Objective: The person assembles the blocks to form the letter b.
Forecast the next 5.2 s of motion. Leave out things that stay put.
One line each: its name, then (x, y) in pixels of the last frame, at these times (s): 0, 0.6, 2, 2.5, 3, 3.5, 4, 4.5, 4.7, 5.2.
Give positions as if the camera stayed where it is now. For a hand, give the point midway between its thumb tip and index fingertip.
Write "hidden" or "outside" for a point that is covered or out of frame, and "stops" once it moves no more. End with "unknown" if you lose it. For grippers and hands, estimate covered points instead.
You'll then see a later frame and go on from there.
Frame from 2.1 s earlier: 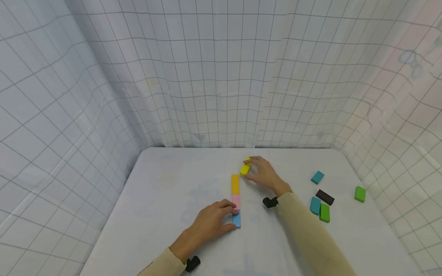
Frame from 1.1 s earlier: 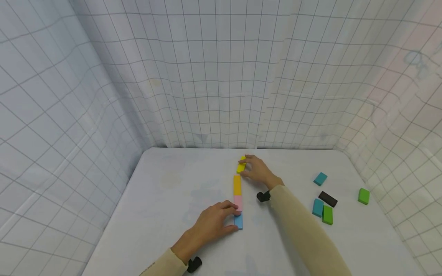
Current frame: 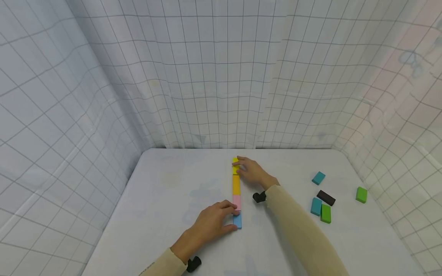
right hand: (228, 168) (228, 169) (231, 170) (235, 173) (241, 178) (253, 179) (266, 178) (281, 176) (286, 175) (298, 175)

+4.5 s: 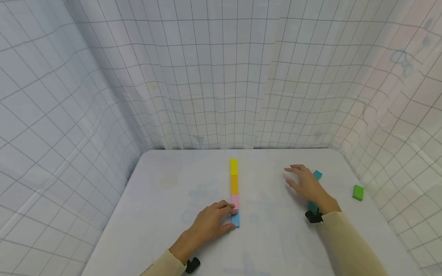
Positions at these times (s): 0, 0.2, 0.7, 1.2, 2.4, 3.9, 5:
teal block: (317, 176) (317, 176) (317, 176) (317, 176) (311, 179) (300, 179) (288, 178)
right hand: (278, 175) (284, 174) (295, 174) (303, 174) (296, 179) (291, 178) (279, 177)

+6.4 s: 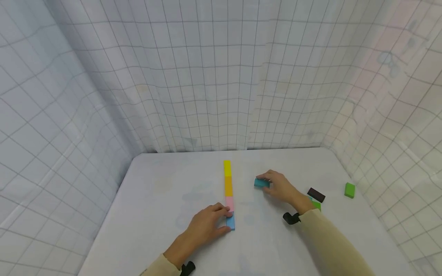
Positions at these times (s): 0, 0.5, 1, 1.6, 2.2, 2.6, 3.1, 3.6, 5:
teal block: (262, 183) (253, 183) (246, 184) (240, 185) stops
right hand: (252, 183) (244, 183) (237, 184) (232, 185) (230, 186) (230, 185) (230, 185) (230, 186) (243, 188)

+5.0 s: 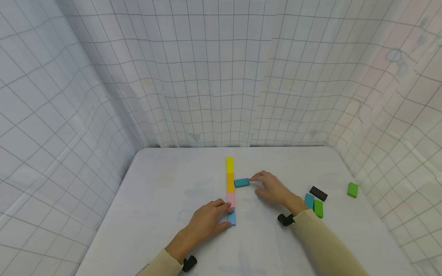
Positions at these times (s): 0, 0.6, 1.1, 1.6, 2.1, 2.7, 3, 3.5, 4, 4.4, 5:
right hand: (246, 185) (253, 185) (260, 184) (269, 184) (282, 184) (298, 186) (304, 188) (307, 191) stops

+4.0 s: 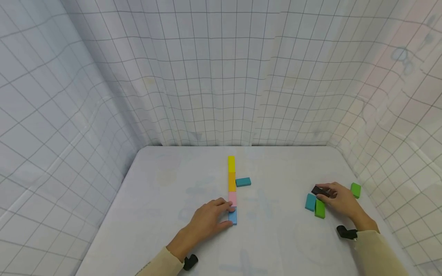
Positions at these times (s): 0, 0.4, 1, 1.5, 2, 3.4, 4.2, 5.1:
dark brown block: (320, 192) (321, 191) (321, 191) (321, 190) (320, 187) (290, 183) (274, 184) (264, 184)
right hand: (310, 192) (310, 192) (310, 191) (310, 189) (308, 187) (279, 183) (263, 184) (253, 183)

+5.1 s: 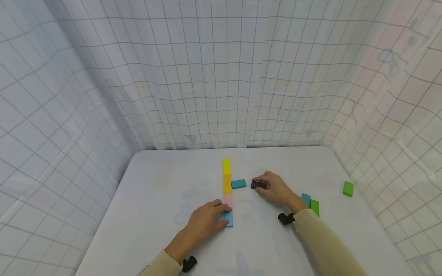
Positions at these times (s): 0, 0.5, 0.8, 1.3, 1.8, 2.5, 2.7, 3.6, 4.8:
right hand: (248, 185) (245, 184) (245, 184) (244, 183) (244, 183) (243, 183) (243, 184) (246, 184) (269, 188)

